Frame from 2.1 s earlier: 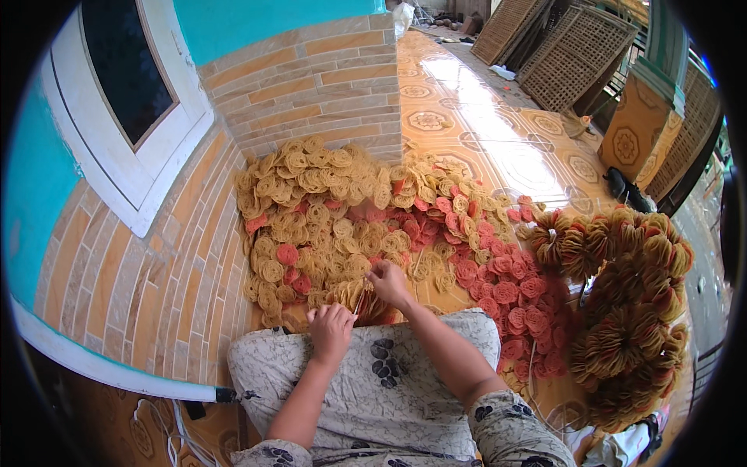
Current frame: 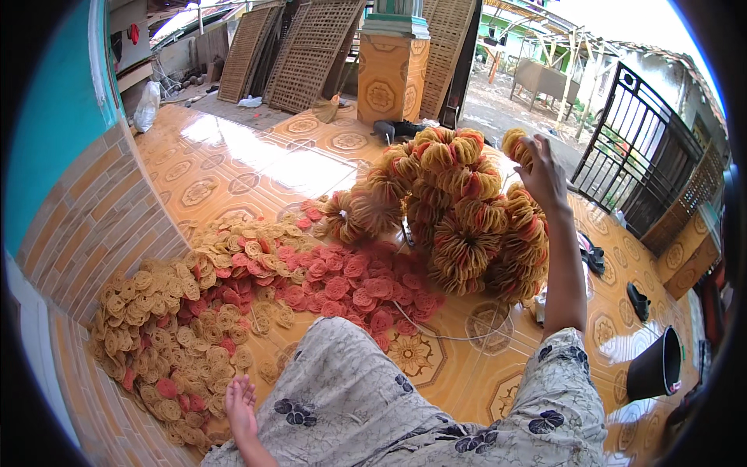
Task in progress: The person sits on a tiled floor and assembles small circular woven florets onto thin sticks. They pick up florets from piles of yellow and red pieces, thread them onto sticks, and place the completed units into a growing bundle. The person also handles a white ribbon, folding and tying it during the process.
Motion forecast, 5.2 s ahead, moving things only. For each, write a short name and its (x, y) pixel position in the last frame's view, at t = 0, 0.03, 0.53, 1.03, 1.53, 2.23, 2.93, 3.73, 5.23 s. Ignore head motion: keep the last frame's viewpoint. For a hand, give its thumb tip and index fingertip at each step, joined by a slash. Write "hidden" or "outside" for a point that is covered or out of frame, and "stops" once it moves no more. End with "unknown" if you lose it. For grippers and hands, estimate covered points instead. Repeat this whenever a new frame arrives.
tied bundle of yellow and red florets: (518, 147) (513, 151) (435, 159) stops
black smartphone: outside outside outside outside outside outside outside outside (299, 463)
white ribbon: (449, 337) (449, 337) (449, 337) (449, 337) (449, 337) hidden hidden hidden (394, 309)
left hand: (233, 384)/(237, 378) (233, 384)/(238, 378) (245, 389)/(245, 384) (247, 420)/(238, 414) (265, 410)/(256, 405) (244, 455)/(235, 454) outside outside outside/(272, 458)
right hand: (514, 170)/(519, 143) (514, 172)/(516, 145) (310, 307)/(302, 292) (264, 360)/(259, 352) (263, 310)/(259, 313) (269, 306)/(267, 303) (262, 302)/(251, 306) (245, 317)/(240, 317) (402, 311)/(409, 310)

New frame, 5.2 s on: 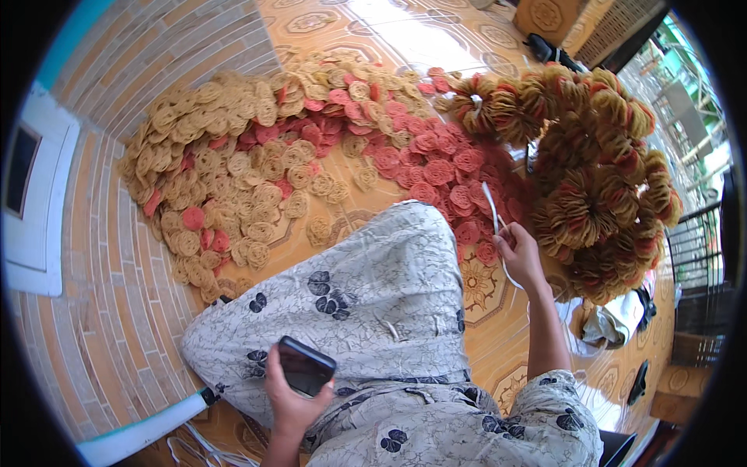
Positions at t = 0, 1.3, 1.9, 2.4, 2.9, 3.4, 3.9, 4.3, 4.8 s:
black smartphone: (306, 367) (207, 415) (211, 417) (211, 417) hidden hidden hidden hidden hidden
white ribbon: (500, 233) (308, 169) (301, 173) (300, 183) (289, 215) (247, 268) (111, 399) (204, 357) (211, 350)
thin wooden stick: hidden hidden hidden hidden (306, 215) (284, 264) (277, 248) (260, 184) (273, 184)
left hand: (327, 384)/(277, 343) (218, 405)/(199, 426) (227, 414)/(212, 437) (221, 406)/(205, 427) (191, 431)/(185, 435) (198, 253)/(210, 235) unknown
right hand: (497, 237)/(503, 240) (325, 192)/(334, 190) (323, 200)/(332, 195) (323, 205)/(330, 202) (300, 227)/(307, 223) (280, 283)/(282, 280) (275, 256)/(283, 258) (253, 184)/(245, 190) (263, 188)/(258, 191)

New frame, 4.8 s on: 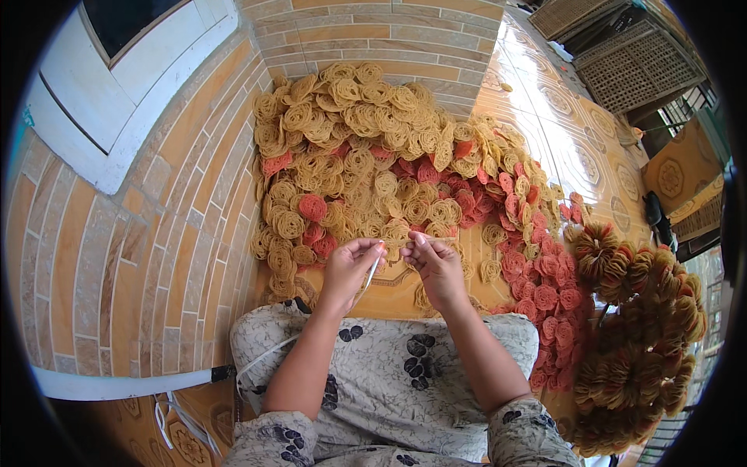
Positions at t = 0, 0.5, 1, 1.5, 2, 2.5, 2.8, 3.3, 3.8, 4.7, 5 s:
white ribbon: (268, 353) (272, 352) (267, 370) (269, 372) (268, 373) (287, 364) (451, 247) (461, 250) (441, 242) (369, 323) (364, 318)
thin wooden stick: (430, 238) (405, 235) (394, 249) (421, 241) (428, 239) (450, 222) (538, 199) (580, 212) (579, 222) (431, 242) (433, 241)
left hand: (379, 246)/(382, 244) (382, 247)/(386, 246) (380, 247)/(385, 246) (400, 262)/(398, 253) (398, 255)/(398, 251) (412, 260)/(411, 260) (405, 277)/(405, 278) (373, 279)/(373, 281) (320, 264)/(324, 260) (411, 267)/(407, 256) (401, 261)/(401, 258)
right hand: (420, 237)/(408, 233) (404, 253)/(393, 258) (404, 265)/(398, 262) (406, 250)/(407, 258) (418, 247)/(414, 248) (438, 233)/(436, 239) (521, 206)/(515, 210) (565, 213)/(559, 217) (583, 221)/(578, 224) (415, 252)/(418, 259) (422, 245)/(417, 241)

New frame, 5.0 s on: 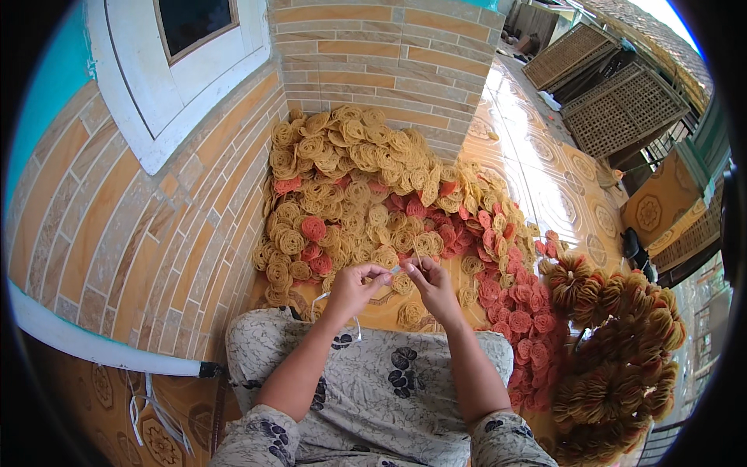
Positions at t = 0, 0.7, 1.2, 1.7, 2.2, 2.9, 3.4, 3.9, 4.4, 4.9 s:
white ribbon: (353, 325) (355, 325) (356, 325) (358, 326) (346, 330) (348, 332) (336, 329) (345, 327) (355, 325) (356, 325)
thin wooden stick: (417, 260) (409, 262) (393, 266) (407, 264) (401, 271) (402, 265) (392, 262) (401, 258) (389, 268) (389, 271)
left hand: (388, 277)/(389, 275) (389, 277)/(388, 273) (381, 268)/(382, 266) (387, 276)/(389, 274) (386, 283)/(385, 283) (391, 279)/(391, 278) (377, 275)/(379, 278) (373, 268)/(376, 266) stops
right hand: (408, 263)/(404, 261) (402, 269)/(398, 271) (397, 274)/(388, 279) (396, 273)/(395, 274) (393, 278)/(390, 278) (392, 272)/(396, 278) (386, 273)/(384, 277) (399, 267)/(392, 267) (392, 277)/(385, 281) (391, 279)/(385, 283)

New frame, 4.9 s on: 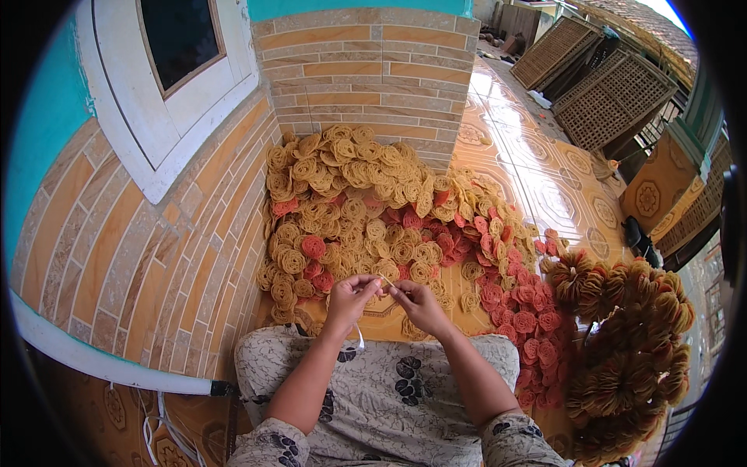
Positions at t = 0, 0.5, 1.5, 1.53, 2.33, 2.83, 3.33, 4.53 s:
white ribbon: (360, 337) (359, 337) (397, 273) (397, 273) (396, 279) (395, 302) hidden (394, 352)
thin wooden stick: (389, 283) (387, 285) (398, 292) (398, 292) (403, 283) (398, 300) (398, 294) (408, 281)
left hand: (377, 281)/(380, 279) (379, 281)/(381, 279) (388, 284)/(381, 276) (388, 286)/(383, 281) (396, 292)/(394, 271) (390, 301)/(389, 296) (388, 303)/(385, 305) (396, 299)/(401, 306)
right hand: (390, 291)/(386, 295) (389, 292)/(390, 294) (405, 294)/(404, 292) (406, 292)/(404, 291) (413, 287)/(413, 284) (412, 300)/(408, 301) (416, 291)/(414, 281) (423, 263)/(421, 260)

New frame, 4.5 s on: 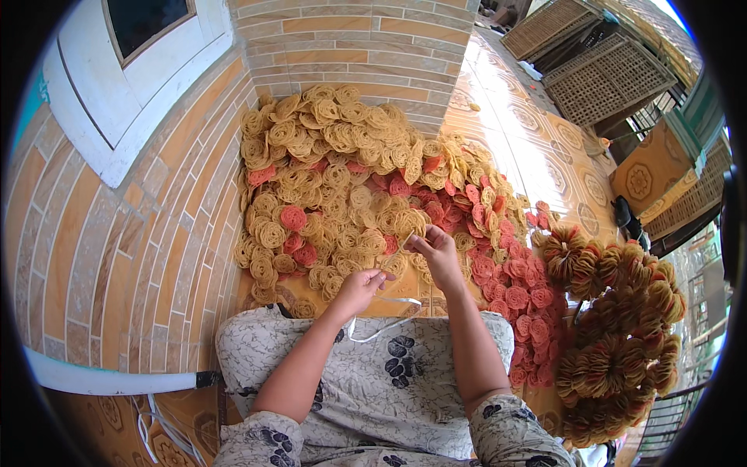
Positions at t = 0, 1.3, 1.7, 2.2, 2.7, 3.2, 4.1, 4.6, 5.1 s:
yellow woven floret: (405, 229) (389, 260) (392, 275) (385, 269) (386, 267) (383, 270) (390, 271) (390, 273) (390, 277)
yellow woven floret: hidden hidden (419, 267) (416, 249) (409, 241) (390, 263) (392, 268) (392, 270) (393, 274)
yellow woven floret: hidden hidden hidden hidden hidden hidden (417, 231) (394, 264) (397, 269)
yellow woven floret: (463, 242) (463, 242) (463, 242) (463, 242) (463, 242) (463, 242) (462, 242) (462, 242) (423, 250)
right hand: (413, 235)/(411, 232) (415, 257)/(410, 248) (424, 273)/(432, 256) (420, 249)/(425, 236) (422, 251)/(424, 237) (409, 264)/(400, 256) (433, 234)/(430, 232) (453, 242)/(452, 242) (426, 255)/(433, 244)

